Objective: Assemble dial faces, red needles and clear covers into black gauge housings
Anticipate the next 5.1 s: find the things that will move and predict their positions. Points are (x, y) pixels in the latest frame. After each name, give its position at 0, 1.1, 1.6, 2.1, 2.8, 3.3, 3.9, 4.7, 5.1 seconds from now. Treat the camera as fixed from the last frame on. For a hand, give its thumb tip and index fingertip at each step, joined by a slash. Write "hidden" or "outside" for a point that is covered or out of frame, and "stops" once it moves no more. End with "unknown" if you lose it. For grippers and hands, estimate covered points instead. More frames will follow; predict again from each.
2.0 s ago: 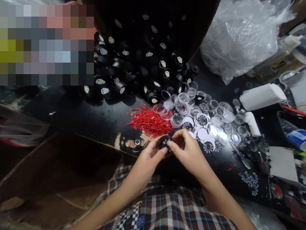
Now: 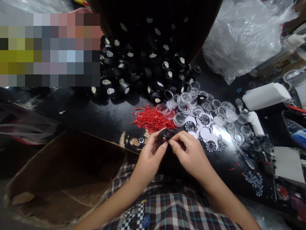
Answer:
black gauge housing: (165, 137) (164, 137) (163, 138) (164, 139) (164, 138) (167, 146) hidden hidden hidden
black gauge housing: (111, 92) (111, 92) (111, 92) (111, 92) (111, 92) (111, 92) (111, 92) (131, 119) (167, 135)
round dial face: hidden hidden hidden hidden hidden hidden hidden (192, 136) (200, 128)
clear round cover: hidden hidden hidden hidden (180, 125) (169, 145) hidden hidden hidden
left hand: (167, 141)/(166, 132) (165, 140)/(164, 130) (163, 138)/(165, 138) (161, 138)/(167, 135) (158, 133)/(165, 131) (172, 150)/(173, 138) (92, 151)/(92, 138) (138, 124)/(132, 117) (159, 128)/(168, 127)
right hand: (171, 141)/(171, 146) (171, 140)/(168, 142) (168, 139)/(167, 140) (168, 140)/(168, 143) (180, 124)/(178, 118) (173, 130)/(174, 143) (163, 133)/(162, 141) (193, 140)/(194, 131) (195, 131)/(190, 129)

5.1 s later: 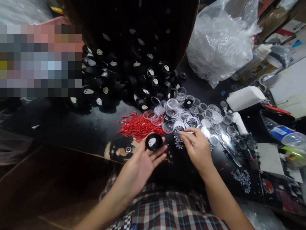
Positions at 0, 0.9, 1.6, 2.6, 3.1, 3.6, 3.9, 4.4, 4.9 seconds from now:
black gauge housing: (153, 142) (158, 146) (142, 151) (141, 145) (153, 144) (150, 149) (150, 150) (150, 146) (142, 148)
round dial face: (186, 133) (161, 149) (143, 151) (142, 145) (155, 145) (154, 145) (153, 145) (152, 145) (144, 148)
red needle: hidden hidden hidden (156, 147) (155, 147) (153, 154) (154, 156) (154, 151) (154, 149)
left hand: (144, 137)/(155, 134) (157, 148)/(159, 138) (143, 150)/(143, 143) (143, 145)/(142, 134) (155, 149)/(154, 138) (152, 154)/(153, 142) (151, 158)/(151, 143) (149, 148)/(150, 139) (141, 147)/(144, 137)
right hand: (182, 136)/(177, 134) (164, 143)/(165, 142) (158, 137)/(157, 137) (158, 147)/(160, 151) (159, 147)/(159, 152) (157, 153)/(161, 161) (157, 156)/(160, 164) (159, 150)/(159, 154) (161, 147)/(160, 153)

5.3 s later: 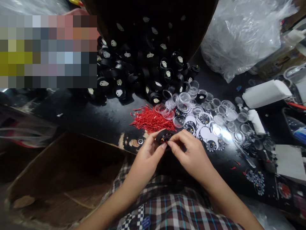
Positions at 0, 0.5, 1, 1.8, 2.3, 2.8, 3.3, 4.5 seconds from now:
black gauge housing: (164, 137) (163, 141) (164, 138) (159, 141) (164, 136) (169, 143) (161, 143) hidden
round dial face: (166, 137) hidden hidden (159, 141) (165, 137) hidden hidden hidden
red needle: (166, 141) (165, 146) (163, 143) (159, 140) hidden hidden hidden hidden
clear round cover: hidden hidden hidden (184, 103) (167, 134) (171, 143) (162, 144) hidden
left hand: (166, 142)/(165, 133) (165, 147)/(165, 138) (165, 143)/(165, 131) (167, 139)/(162, 136) (167, 138)/(168, 127) (174, 148)/(175, 136) (166, 149)/(166, 135) (122, 97)/(114, 96)
right hand: (170, 142)/(171, 147) (170, 145)/(173, 153) (170, 141)/(168, 143) (189, 100)/(184, 95) (169, 130)/(163, 128) (176, 124)/(174, 137) (167, 120)/(165, 135) (189, 134)/(191, 124)

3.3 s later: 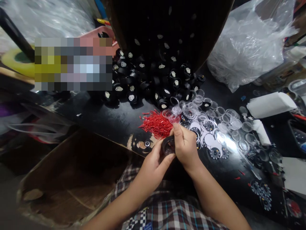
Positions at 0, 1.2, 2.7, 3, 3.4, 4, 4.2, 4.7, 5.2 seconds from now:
black gauge housing: (132, 99) (134, 103) (175, 146) (173, 149) (160, 152) (164, 141) (159, 138) (171, 141) (171, 142)
round dial face: hidden (194, 135) (177, 148) (175, 151) (162, 153) (164, 141) (160, 138) (172, 141) (173, 143)
left hand: (173, 152)/(172, 139) (135, 103)/(128, 101) (172, 146)/(173, 137) (176, 153)/(175, 143) (162, 154)/(162, 145) (166, 140)/(166, 134) (162, 138)/(163, 131) (172, 144)/(171, 136) (172, 146)/(171, 137)
right hand: (175, 125)/(172, 139) (193, 140)/(196, 130) (180, 142)/(184, 142) (179, 147)/(182, 145) (181, 142)/(178, 143) (174, 143)/(176, 144) (175, 143)/(177, 147) (176, 143)/(177, 148) (178, 147)/(179, 152)

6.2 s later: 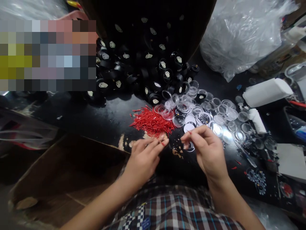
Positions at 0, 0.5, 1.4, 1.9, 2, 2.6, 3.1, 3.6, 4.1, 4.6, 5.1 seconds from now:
black gauge housing: (162, 138) (160, 135) (162, 142) (161, 138) (163, 138) (166, 140) (168, 139) (169, 145) (163, 144) (121, 158) hidden
red needle: (189, 132) (163, 142) (164, 147) (163, 140) (163, 140) (166, 140) hidden hidden hidden hidden hidden
clear round cover: hidden hidden hidden hidden hidden (198, 111) (170, 136) (170, 144) (164, 144) (121, 156) hidden
left hand: (155, 151)/(166, 139) (162, 136)/(161, 129) (165, 148)/(164, 137) (162, 144)/(162, 131) (161, 143)/(162, 131) (159, 136)/(163, 131) (163, 132)/(170, 132) (175, 146)/(176, 136) (168, 151)/(167, 132) (122, 163)/(123, 147) (144, 176)/(147, 178)
right hand: (192, 134)/(191, 138) (168, 142)/(167, 146) (168, 146)/(173, 155) (169, 142)/(166, 142) (170, 142)/(166, 143) (195, 113)/(197, 104) (175, 135)/(169, 126) (176, 128)/(174, 140) (164, 123)/(169, 138) (145, 127)/(151, 137) (178, 140)/(177, 146)

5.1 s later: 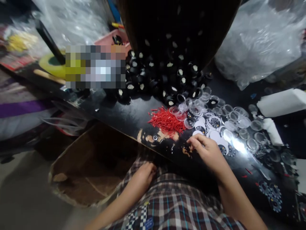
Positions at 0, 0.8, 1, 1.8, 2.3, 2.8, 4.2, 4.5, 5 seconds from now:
black gauge housing: hidden hidden hidden hidden (160, 130) (178, 146) (186, 146) (183, 145) (182, 147)
round dial face: hidden (198, 137) (198, 137) (198, 137) (198, 137) (198, 135) (188, 147) (185, 148) (197, 147)
heap of black gauge housings: (163, 79) (158, 74) (163, 78) (169, 88) stops
left hand: (154, 171)/(157, 173) (133, 77)/(130, 73) (144, 86)/(138, 81) (130, 101)/(133, 94) (164, 134)/(156, 121) (179, 145)/(177, 138) (189, 146)/(187, 138) (185, 149)/(185, 140) (178, 154)/(185, 139)
right hand: (190, 138)/(188, 145) (186, 75)/(193, 66) (177, 76)/(187, 67) (200, 108)/(194, 110) (180, 148)/(177, 141) (199, 139)/(200, 127) (192, 143)/(191, 139) (190, 147)/(189, 142) (190, 147)/(188, 140)

